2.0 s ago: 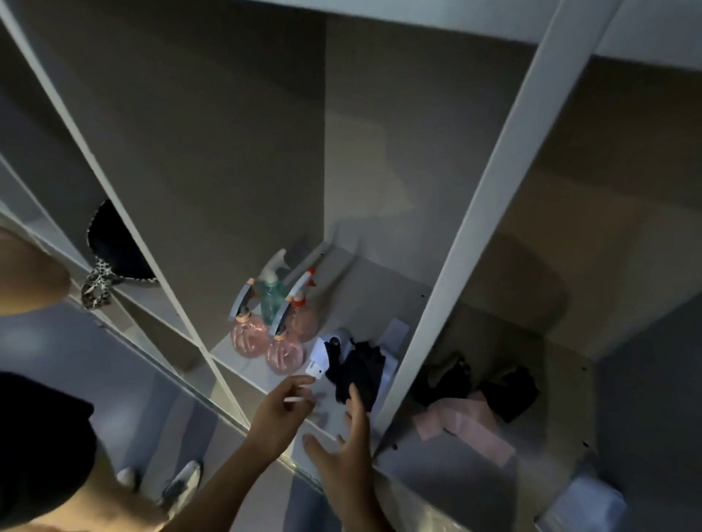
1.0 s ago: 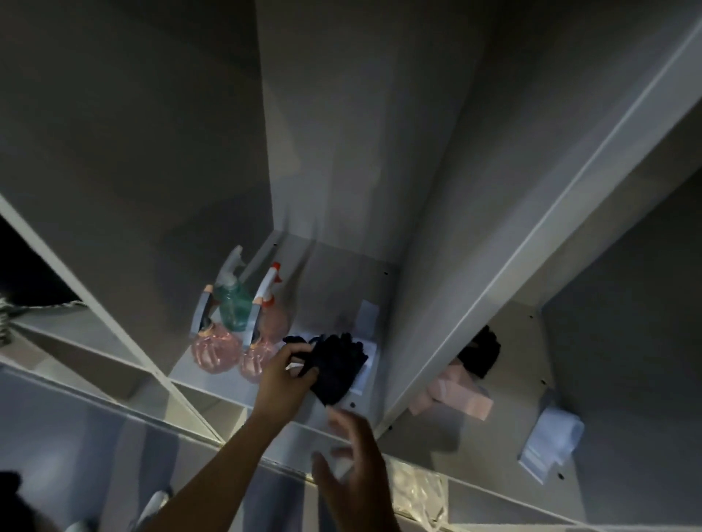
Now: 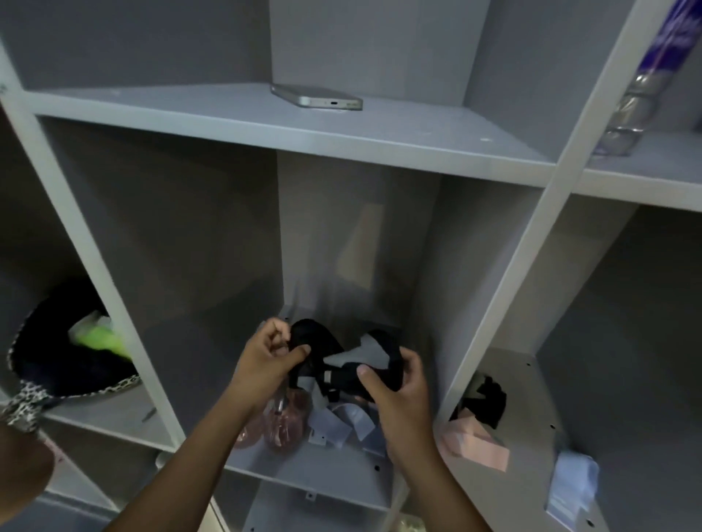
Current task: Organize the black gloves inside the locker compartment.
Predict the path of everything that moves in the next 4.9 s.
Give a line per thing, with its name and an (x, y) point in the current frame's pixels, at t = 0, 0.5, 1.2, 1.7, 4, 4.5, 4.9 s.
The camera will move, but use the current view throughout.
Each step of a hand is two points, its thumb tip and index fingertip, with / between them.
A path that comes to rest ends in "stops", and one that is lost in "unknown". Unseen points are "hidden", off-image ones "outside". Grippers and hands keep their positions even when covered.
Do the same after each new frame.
pair of black and gray gloves: (346, 361) (332, 374) (342, 383) (341, 422) (508, 486) stops
black fingerless glove: hidden hidden hidden hidden hidden (442, 392) (497, 380)
black fingerless glove: (486, 400) (486, 400) (486, 400) (486, 400) (488, 400) (500, 390) (561, 389)
left hand: (304, 350)/(287, 346) (292, 335)/(303, 326) (326, 342)/(331, 341) (338, 396)/(341, 375) unknown
right hand: (359, 367)/(380, 354) (372, 365)/(382, 359) (354, 358)/(357, 355) (350, 400)/(352, 367) (487, 434)/(489, 410) (511, 403)/(508, 401) (601, 395)/(603, 386)

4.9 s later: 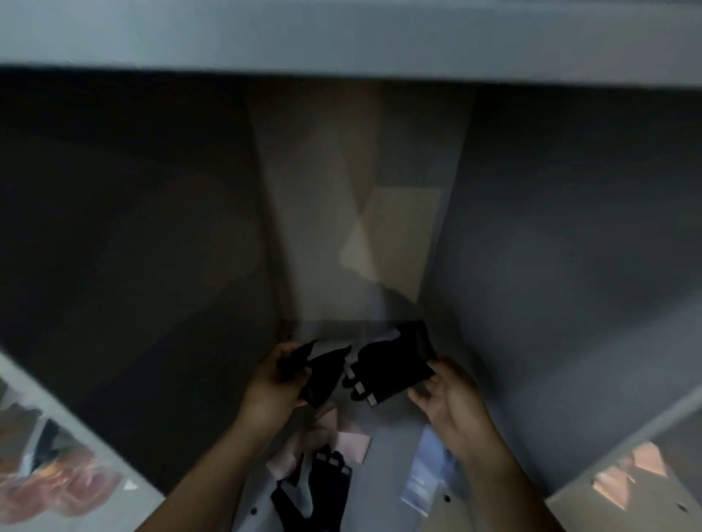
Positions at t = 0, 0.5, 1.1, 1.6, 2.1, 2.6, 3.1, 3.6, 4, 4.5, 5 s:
black fingerless glove: (318, 371) (344, 351) (346, 343) (352, 348) (369, 369) (369, 367) (362, 446) (379, 436) (375, 491) (379, 504) (379, 504)
black fingerless glove: (389, 365) (431, 360) (410, 352) (377, 347) (395, 381) (420, 337) (374, 453) (392, 435) (380, 489) (382, 501) (382, 501)
left hand: (303, 371)/(305, 350) (324, 314)/(319, 321) (339, 322)/(335, 311) (359, 333)/(354, 317) (373, 338)/(374, 328) (358, 346)/(364, 338) (347, 431)/(359, 385) (370, 454)/(382, 422) outside/(371, 525) unknown
right hand: (425, 365)/(423, 356) (472, 319)/(440, 317) (419, 328)/(428, 348) (366, 375)/(352, 341) (382, 342)/(390, 334) (414, 340)/(426, 346) (378, 416)/(375, 369) (402, 447)/(395, 434) outside unknown

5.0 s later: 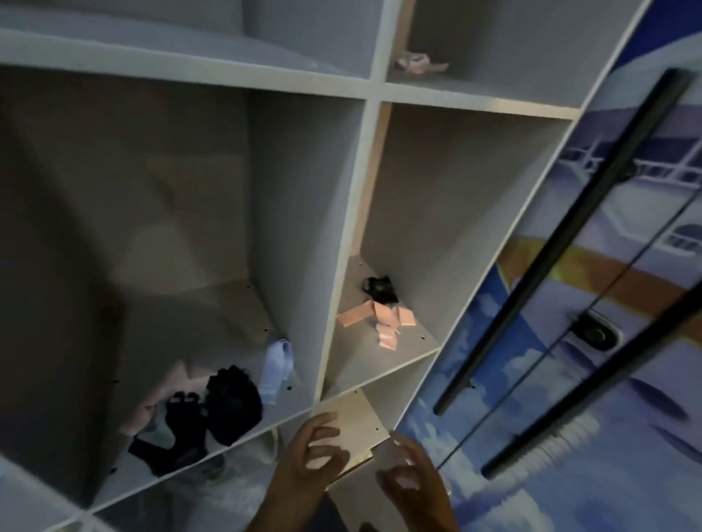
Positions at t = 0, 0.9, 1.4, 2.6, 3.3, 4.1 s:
black and gray fingerless glove: hidden (312, 316) (301, 326) (373, 243) (426, 191) (468, 210)
black and gray fingerless glove: (380, 290) (387, 283) (374, 290) (422, 240) (481, 195) (485, 203)
left hand: (354, 464)/(338, 427) (353, 310)/(332, 302) (322, 343)/(306, 334) (373, 235)/(374, 219) (423, 183)/(444, 176) (488, 184)/(494, 135)
right hand: (377, 485)/(388, 442) (389, 295)/(390, 278) (379, 313)/(380, 304) (426, 224)/(427, 220) (489, 174)/(490, 168) (475, 180)/(488, 155)

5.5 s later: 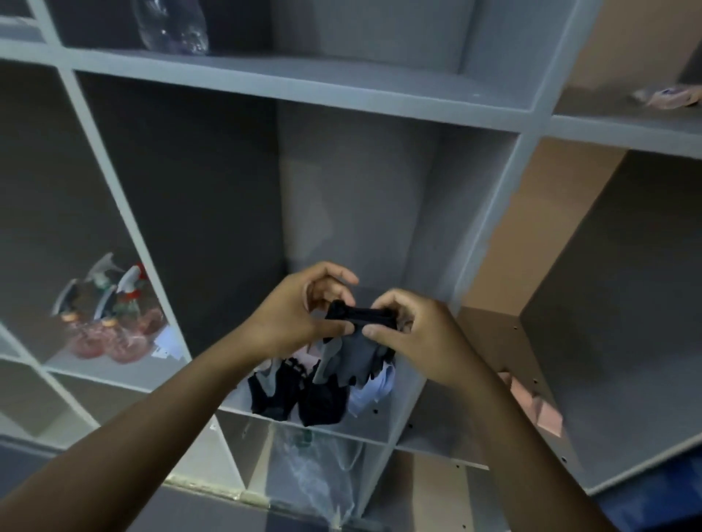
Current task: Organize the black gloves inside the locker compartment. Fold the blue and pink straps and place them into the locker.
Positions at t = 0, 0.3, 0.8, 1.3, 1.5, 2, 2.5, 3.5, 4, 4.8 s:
black and gray fingerless glove: (346, 343) (330, 382) (362, 359) (351, 398) (345, 395) stops
black and gray fingerless glove: (362, 343) (343, 380) (367, 357) (354, 397) (347, 395) stops
light blue strap: (373, 389) (373, 389) (373, 389) (373, 389) (365, 358) (349, 332) (308, 321) (44, 382) outside (46, 328)
left hand: (347, 329)/(350, 286) (319, 362)/(319, 336) (315, 384)/(320, 364) (334, 408)/(344, 386) (336, 413)/(345, 392) (329, 382)/(338, 368) (324, 307)/(317, 310) (47, 326)/(74, 330) outside (75, 331)/(74, 332)
right hand: (365, 327)/(370, 319) (351, 368)/(353, 369) (360, 383)/(359, 378) (348, 398)/(344, 392) (368, 367)/(375, 341) (369, 330)/(366, 328) (336, 301)/(335, 298) (110, 370)/(100, 309) (25, 357)/(14, 355) (180, 347)/(201, 341)

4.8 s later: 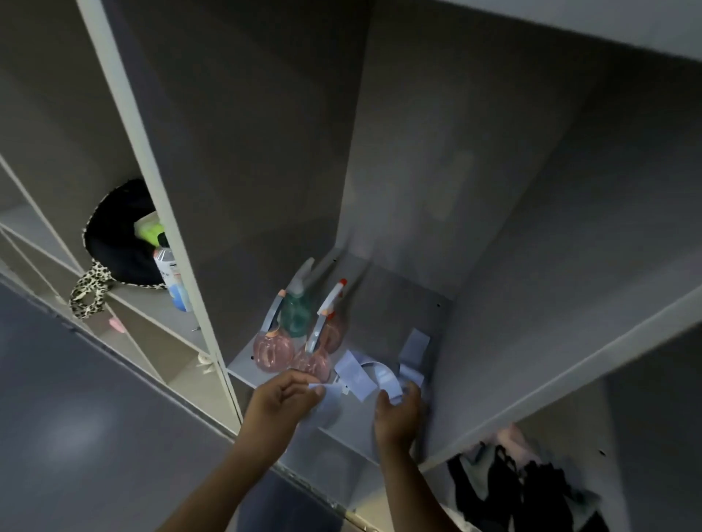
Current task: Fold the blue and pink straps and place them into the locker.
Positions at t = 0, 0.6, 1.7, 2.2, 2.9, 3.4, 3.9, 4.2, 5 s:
light blue strap: (321, 411) (307, 362) (281, 382) (295, 381) (276, 347) (308, 317) outside outside hidden
light blue strap: (369, 376) (365, 363) (288, 389) (299, 387) (281, 354) (315, 324) outside outside hidden
light blue strap: (412, 358) (412, 358) (412, 358) (410, 375) (411, 357) (366, 416) (441, 508) outside outside
left hand: (319, 392)/(319, 395) (324, 341)/(326, 343) (300, 376)/(310, 369) (307, 373)/(312, 371) (296, 327)/(302, 337) (346, 302)/(350, 293) (471, 462)/(501, 462) outside unknown
right hand: (379, 399)/(398, 394) (380, 351)/(380, 357) (312, 370)/(323, 378) (378, 401)/(380, 393) (402, 358)/(400, 362) (384, 336)/(382, 317) (505, 501)/outside outside unknown

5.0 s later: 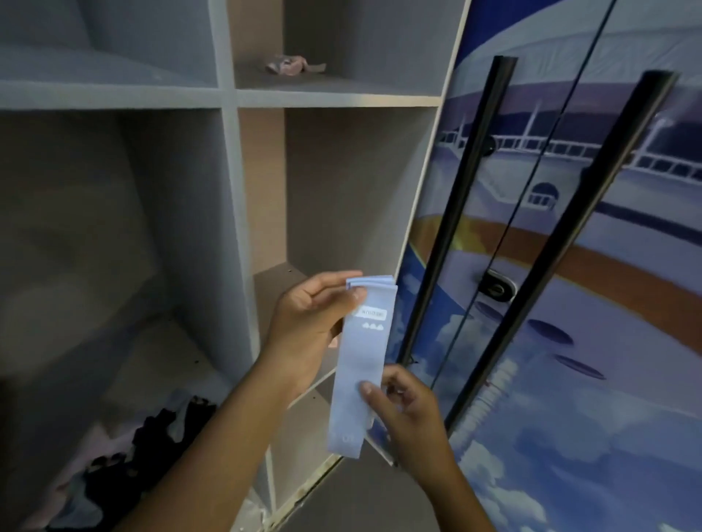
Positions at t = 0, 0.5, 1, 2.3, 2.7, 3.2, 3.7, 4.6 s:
light blue strap: (362, 364) (400, 245) (392, 238) (339, 256) (325, 301) (303, 350) (298, 353) (293, 331)
light blue strap: (362, 364) (400, 245) (392, 238) (339, 256) (325, 301) (303, 350) (298, 353) (293, 331)
light blue strap: (362, 366) (396, 256) (383, 245) (334, 260) (323, 303) (302, 351) (297, 354) (293, 331)
left hand: (358, 294)/(362, 281) (392, 205)/(392, 199) (344, 235)/(337, 229) (318, 247)/(320, 245) (302, 302)/(308, 302) (289, 357)/(274, 351) (284, 356)/(273, 356) (326, 324)/(326, 321)
right hand: (362, 384)/(364, 387) (391, 274)/(387, 281) (393, 233)/(396, 209) (342, 285)/(337, 269) (331, 323)/(330, 311) (313, 368)/(310, 364) (323, 346)/(325, 339) (340, 318)/(342, 324)

